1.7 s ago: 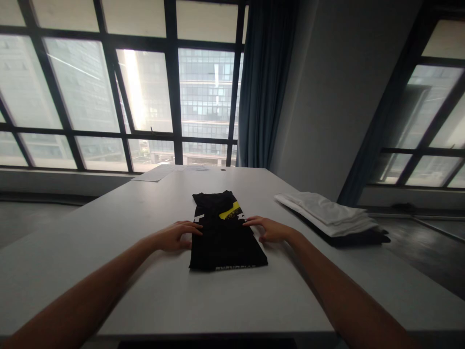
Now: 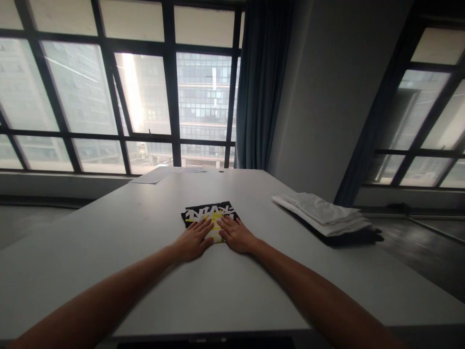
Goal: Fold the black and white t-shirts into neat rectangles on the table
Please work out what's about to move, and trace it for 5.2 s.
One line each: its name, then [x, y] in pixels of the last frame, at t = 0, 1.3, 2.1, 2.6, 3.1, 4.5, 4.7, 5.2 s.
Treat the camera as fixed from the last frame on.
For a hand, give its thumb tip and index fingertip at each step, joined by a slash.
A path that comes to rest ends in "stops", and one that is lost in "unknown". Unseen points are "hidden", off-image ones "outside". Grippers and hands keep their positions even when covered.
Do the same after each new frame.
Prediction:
black t-shirt with white and yellow print: [211, 219] [210, 223] [211, 222] [212, 223] [214, 225] [270, 187] stops
left hand: [214, 239]/[216, 224] [194, 209]/[192, 202] [193, 207]/[188, 197] [202, 216]/[198, 209] [191, 215]/[190, 208] [192, 219]/[193, 217] [192, 218]/[192, 216] [222, 223]/[218, 214]
right hand: [218, 231]/[216, 221] [221, 232]/[219, 222] [221, 233]/[219, 222] [222, 230]/[220, 222] [221, 209]/[226, 200] [263, 196]/[263, 196] [254, 201]/[255, 202] [228, 222]/[232, 216]

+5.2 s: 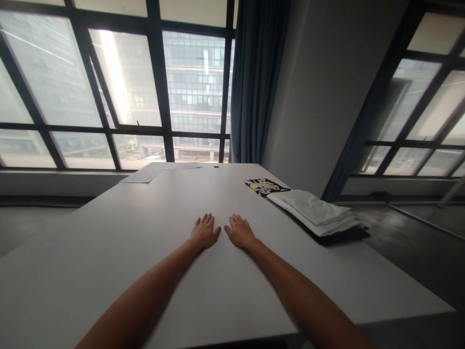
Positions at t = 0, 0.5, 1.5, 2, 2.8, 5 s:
left hand: [220, 227]/[215, 216] [218, 229]/[214, 220] [194, 228]/[197, 229] [193, 229]/[194, 230] [193, 229]/[194, 230] [212, 247]/[210, 254]
right hand: [225, 225]/[229, 217] [225, 227]/[228, 218] [201, 247]/[192, 232] [200, 248]/[191, 234] [201, 248]/[188, 234] unknown

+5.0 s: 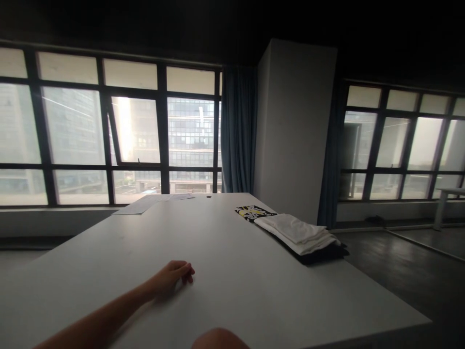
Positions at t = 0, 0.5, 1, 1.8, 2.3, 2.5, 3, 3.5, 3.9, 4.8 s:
thin white t-shirt: [292, 228] [292, 228] [281, 215] [197, 242] [181, 260] [180, 267] [75, 249] [122, 251] [76, 254] [78, 259]
white t-shirt: [304, 247] [304, 247] [304, 247] [304, 247] [304, 247] [304, 247] [304, 247] [287, 234] [284, 231] [194, 246]
left hand: [194, 264]/[194, 277] [194, 262]/[193, 275] [192, 261]/[193, 265] [171, 238]/[170, 237] [176, 251]/[168, 221] [190, 267]/[191, 234] [107, 253]/[100, 245] [117, 248]/[120, 246] [105, 247]/[98, 239] [194, 267]/[193, 247]

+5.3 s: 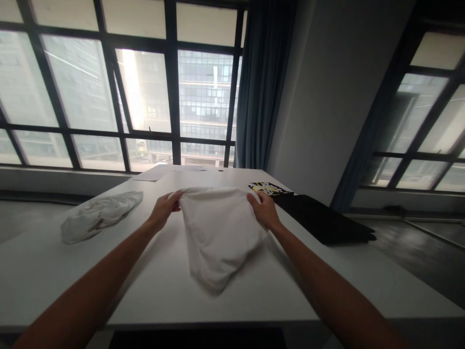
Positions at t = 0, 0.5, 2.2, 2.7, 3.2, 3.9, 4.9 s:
white t-shirt: [218, 233] [225, 230] [213, 212] [154, 214] [118, 216] [89, 231] [89, 231]
black t-shirt with small red mark: [323, 218] [323, 218] [323, 218] [323, 218] [328, 217] [219, 224] [214, 210]
left hand: [183, 191]/[179, 200] [193, 231]/[196, 211] [195, 182]/[194, 179] unknown
right hand: [251, 191]/[251, 197] [251, 219]/[243, 207] [263, 188]/[255, 190] [300, 210]/[309, 206] [314, 208]/[318, 207] [239, 223]/[234, 208] unknown

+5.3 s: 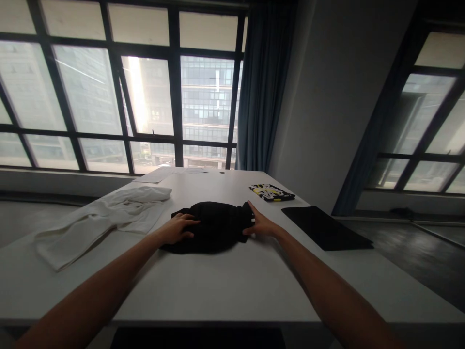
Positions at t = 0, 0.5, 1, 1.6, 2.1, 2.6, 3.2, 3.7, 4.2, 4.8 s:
black t-shirt with small red mark: [211, 228] [221, 205] [220, 219] [221, 233] [171, 229] [106, 224] stops
plain black t-shirt: [326, 228] [326, 228] [326, 228] [326, 228] [326, 228] [305, 228] [224, 227] [218, 219] [210, 226] [217, 229]
left hand: [192, 236]/[200, 222] [174, 193]/[172, 200] [148, 183]/[152, 179] [207, 247]/[222, 227] unknown
right hand: [243, 233]/[244, 201] [286, 196]/[282, 190] unknown

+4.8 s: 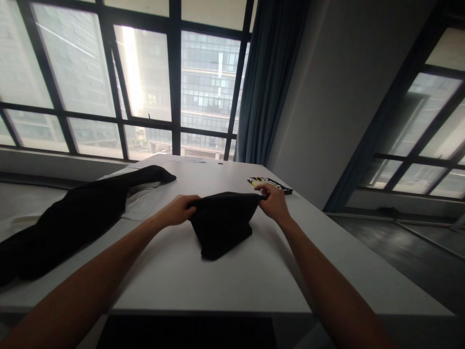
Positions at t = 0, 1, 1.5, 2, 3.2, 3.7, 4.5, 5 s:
black t-shirt with white and yellow print: [271, 184] [271, 184] [271, 184] [270, 184] [259, 208] [228, 206] [209, 191] hidden
plain black t-shirt: [223, 222] [272, 228] hidden hidden [123, 202] [123, 202] [123, 202] hidden
left hand: [197, 210]/[204, 209] [234, 228]/[235, 215] unknown
right hand: [259, 199]/[253, 190] [246, 196]/[243, 195] [255, 203]/[257, 199] [264, 197]/[266, 195] [283, 187]/[268, 173] [277, 199]/[274, 202] [270, 202]/[269, 196] [259, 217]/[256, 213]

